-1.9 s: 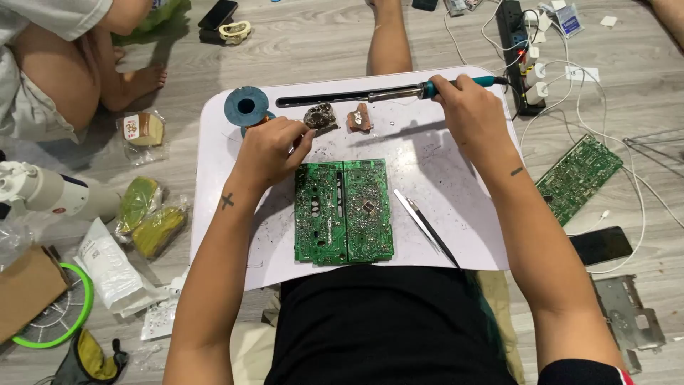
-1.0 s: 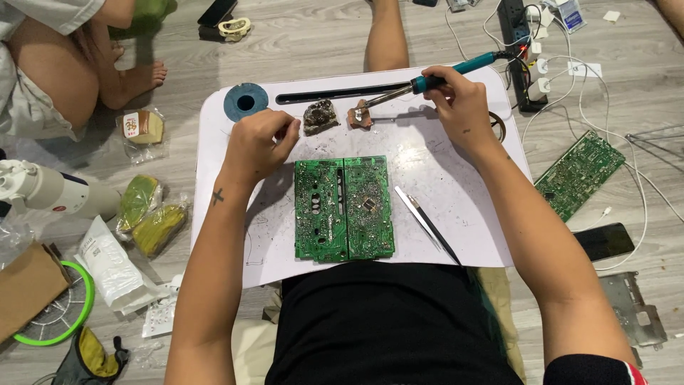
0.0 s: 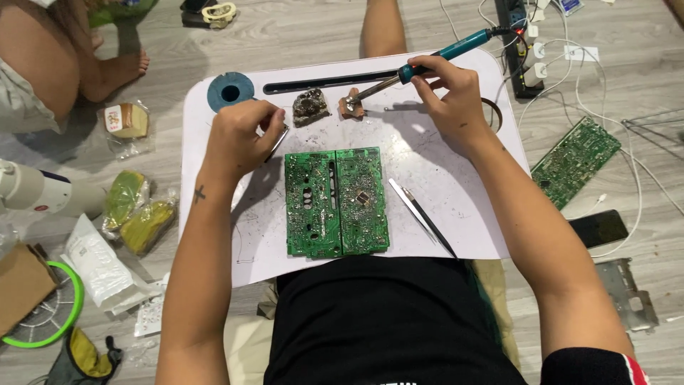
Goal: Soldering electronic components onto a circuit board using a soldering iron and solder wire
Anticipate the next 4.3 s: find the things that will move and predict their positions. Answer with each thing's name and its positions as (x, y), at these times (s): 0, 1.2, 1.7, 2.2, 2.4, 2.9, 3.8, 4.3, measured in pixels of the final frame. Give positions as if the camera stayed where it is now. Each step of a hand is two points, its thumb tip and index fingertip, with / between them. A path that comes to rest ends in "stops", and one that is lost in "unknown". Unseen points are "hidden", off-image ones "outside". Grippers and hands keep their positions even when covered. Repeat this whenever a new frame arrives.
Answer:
teal soldering iron: (415, 71) (415, 78) (420, 76) (424, 84) (420, 83) (424, 78) (416, 77) (417, 73)
left hand: (279, 113)/(278, 120) (313, 166)/(321, 171) unknown
right hand: (414, 81)/(409, 62) (411, 92)/(410, 51) (413, 92)/(411, 69) (421, 93)/(418, 75) (416, 95)/(413, 77) (420, 92)/(417, 74) (412, 91)/(410, 74) (416, 87)/(410, 67)

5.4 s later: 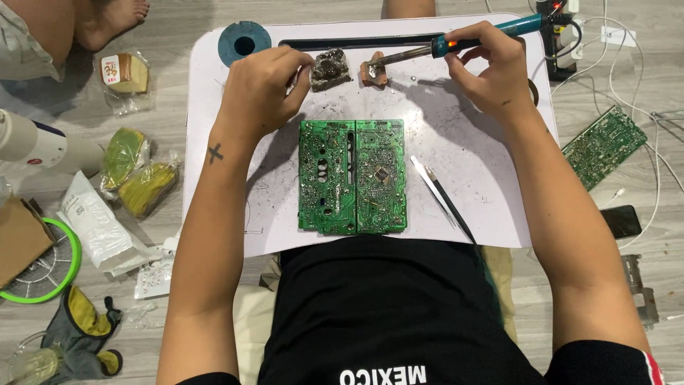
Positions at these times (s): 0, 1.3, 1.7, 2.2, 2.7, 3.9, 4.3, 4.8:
teal soldering iron: (447, 44) (454, 48) (453, 50) (456, 46) (459, 45) (459, 50) (454, 50) (453, 53)
left hand: (301, 66)/(310, 67) (300, 67)/(309, 64) (300, 68)/(309, 65) (356, 90)/(350, 61) (356, 94)/(357, 74) (335, 75)/(341, 36) (331, 64)/(329, 62) outside/(426, 377)
right hand: (447, 60)/(448, 37) (453, 67)/(449, 50) (452, 68)/(447, 53) (454, 62)/(451, 45) (458, 61)/(455, 42) (458, 66)/(454, 44) (453, 67)/(449, 45) (449, 70)/(450, 49)

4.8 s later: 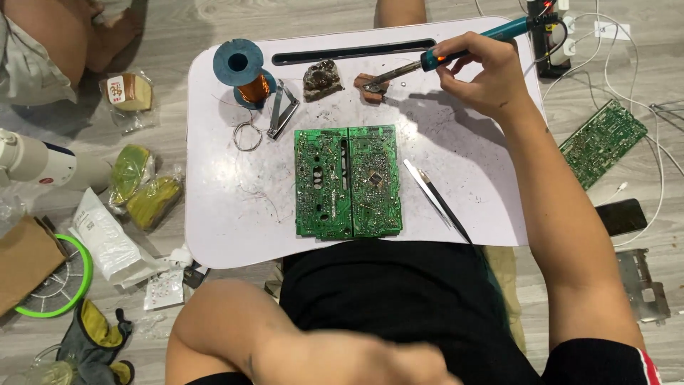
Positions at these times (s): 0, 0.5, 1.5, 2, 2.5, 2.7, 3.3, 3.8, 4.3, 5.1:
left hand: outside/(415, 376) (326, 337)/(342, 317) (278, 64)/(286, 67) (281, 67)/(289, 70) stops
right hand: (437, 73)/(436, 53) (437, 71)/(432, 50) (433, 63)/(436, 52) (437, 64)/(445, 4) (442, 59)/outside (441, 60)/(442, 10) (439, 64)/(440, 52) (438, 64)/(440, 52) stops

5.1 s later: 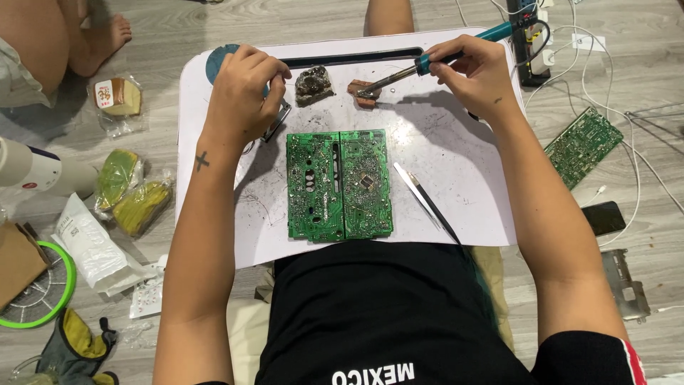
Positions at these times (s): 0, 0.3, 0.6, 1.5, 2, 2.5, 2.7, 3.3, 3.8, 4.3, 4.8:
left hand: (279, 77)/(286, 81) (277, 77)/(286, 80) (278, 77)/(285, 81) (278, 77)/(285, 80) (278, 77)/(285, 81) (276, 78)/(285, 81) (276, 78)/(285, 81) (276, 76)/(284, 81) (296, 77)/(304, 77) (341, 109)/(347, 64) (328, 97)/(338, 67)

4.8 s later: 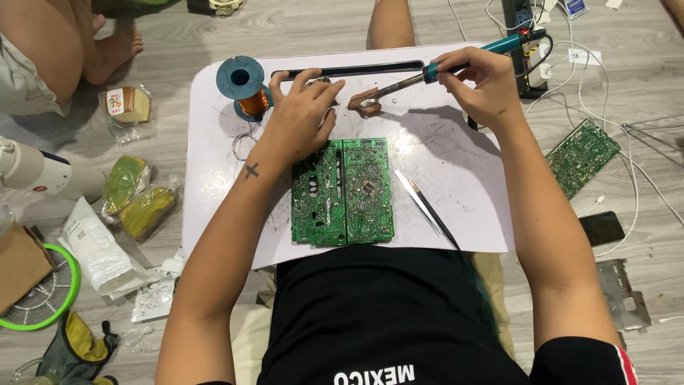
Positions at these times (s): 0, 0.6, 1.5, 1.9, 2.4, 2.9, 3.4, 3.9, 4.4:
left hand: (332, 109)/(342, 82) (313, 99)/(326, 69) (315, 102)/(328, 81) (317, 106)/(328, 85) (316, 106)/(326, 92) (317, 108)/(327, 93) stops

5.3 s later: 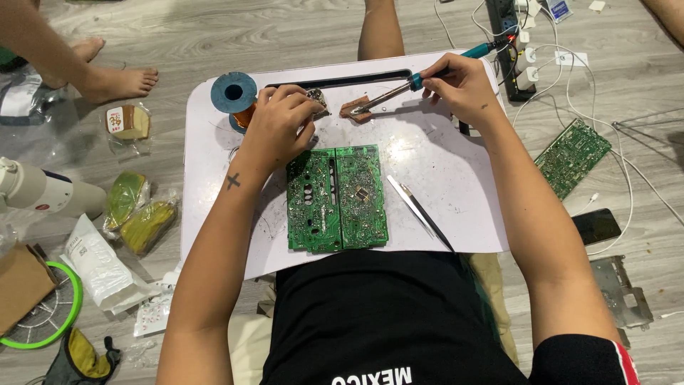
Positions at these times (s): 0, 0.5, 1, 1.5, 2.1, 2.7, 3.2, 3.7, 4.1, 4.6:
right hand: (425, 84)/(425, 79) (425, 85)/(424, 78) (425, 81)/(426, 75) (423, 85)/(422, 78) (423, 84)/(421, 77) (424, 82)/(425, 75) (426, 82)/(425, 77) (425, 84)/(428, 80) (424, 86)/(419, 72) (436, 68)/(443, 25)

